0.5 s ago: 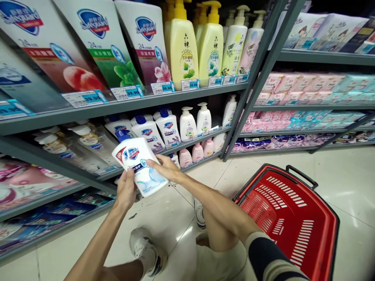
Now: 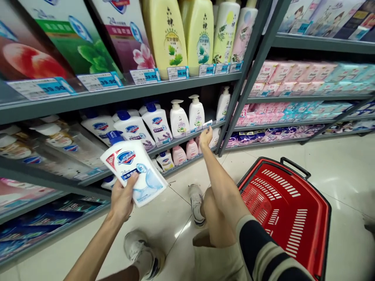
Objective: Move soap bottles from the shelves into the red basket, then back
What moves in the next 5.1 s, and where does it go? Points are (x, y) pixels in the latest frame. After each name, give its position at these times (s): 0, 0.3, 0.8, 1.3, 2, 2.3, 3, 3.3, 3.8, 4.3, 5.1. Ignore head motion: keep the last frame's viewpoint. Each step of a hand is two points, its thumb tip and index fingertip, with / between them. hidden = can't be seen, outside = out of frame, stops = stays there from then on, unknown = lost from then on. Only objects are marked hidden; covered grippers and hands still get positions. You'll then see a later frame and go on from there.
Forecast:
white and light-blue Safeguard pump bottle with red sticker: (134, 171) (140, 171) (159, 170) (153, 172) (140, 172) (138, 178) (140, 175) (140, 176) (141, 174) (135, 166) (139, 169)
left hand: (140, 171)/(136, 169) (147, 175)/(140, 173) (164, 173)/(158, 174) (159, 172)/(154, 172) (140, 173)/(140, 169) (140, 178)/(139, 171) (137, 174)/(142, 167) (139, 175)/(142, 167) (137, 175)/(140, 168) (139, 176)/(132, 166) (144, 183)/(135, 172)

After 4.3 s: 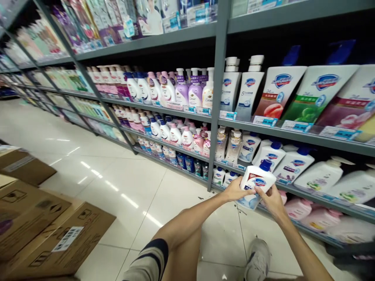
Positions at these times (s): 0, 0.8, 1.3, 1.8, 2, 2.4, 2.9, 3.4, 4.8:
white and light-blue Safeguard pump bottle with red sticker: (256, 184) (253, 187) (253, 181) (251, 179) (251, 170) (251, 165) (256, 164) stops
left hand: (257, 194)/(251, 181) (251, 200)/(246, 185) (251, 191)/(248, 175) (241, 178)/(245, 165) (241, 173)/(244, 159) (244, 169)/(242, 156) (249, 168)/(245, 156) (239, 145)/(232, 135) (243, 144)/(236, 129)
right hand: (257, 186)/(261, 182) (250, 193)/(256, 184) (252, 189)/(258, 178) (259, 184)/(262, 173) (257, 177)/(262, 166) (254, 170)/(259, 160) (254, 170)/(263, 160) (255, 172)/(264, 163) (253, 173)/(265, 165)

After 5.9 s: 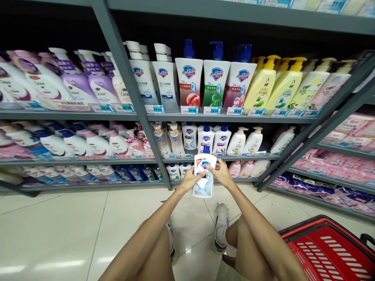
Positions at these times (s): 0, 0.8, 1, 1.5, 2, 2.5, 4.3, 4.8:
white and light-blue Safeguard pump bottle with red sticker: (204, 174) (200, 176) (201, 177) (201, 177) (201, 175) (201, 181) (197, 189) (197, 190)
left hand: (207, 172)/(204, 169) (202, 174)/(200, 172) (203, 174)/(200, 172) (203, 174)/(200, 173) (204, 179)/(200, 172) (201, 192)/(199, 182) (197, 200)/(192, 192) unknown
right hand: (206, 168)/(211, 160) (203, 169)/(206, 163) (203, 169)/(207, 163) (202, 170)/(207, 163) (202, 171)/(207, 164) (201, 184)/(205, 172) (199, 192)/(200, 180) (199, 192)/(201, 180)

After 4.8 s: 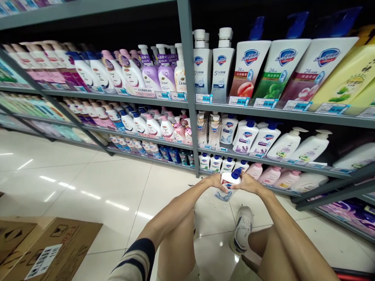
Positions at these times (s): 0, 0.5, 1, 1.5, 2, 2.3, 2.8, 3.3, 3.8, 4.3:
white and light-blue Safeguard pump bottle with red sticker: (229, 184) (230, 183) (235, 174) (280, 176) outside outside (359, 146) (351, 150) stops
right hand: (231, 187)/(233, 176) (232, 187)/(234, 177) (237, 176)/(240, 167) (280, 171)/(291, 168) outside outside (360, 147)/(369, 139) (349, 152)/(355, 146) (348, 133)/(352, 135) (354, 135)/(357, 137)

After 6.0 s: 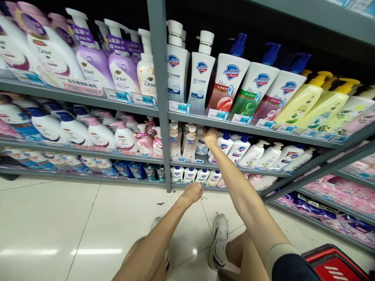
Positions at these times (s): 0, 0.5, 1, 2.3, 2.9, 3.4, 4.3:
left hand: (202, 190)/(202, 190) (202, 183)/(204, 177) (200, 169)/(201, 156) (194, 153)/(184, 148) stops

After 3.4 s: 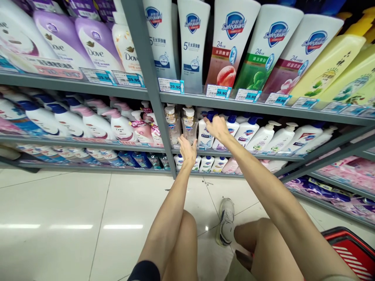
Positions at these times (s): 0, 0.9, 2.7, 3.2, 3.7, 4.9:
left hand: (195, 139)/(184, 135) (196, 139)/(184, 135) (220, 178)/(221, 176) (222, 180)/(224, 177) (222, 180)/(224, 177) (218, 187)/(217, 185)

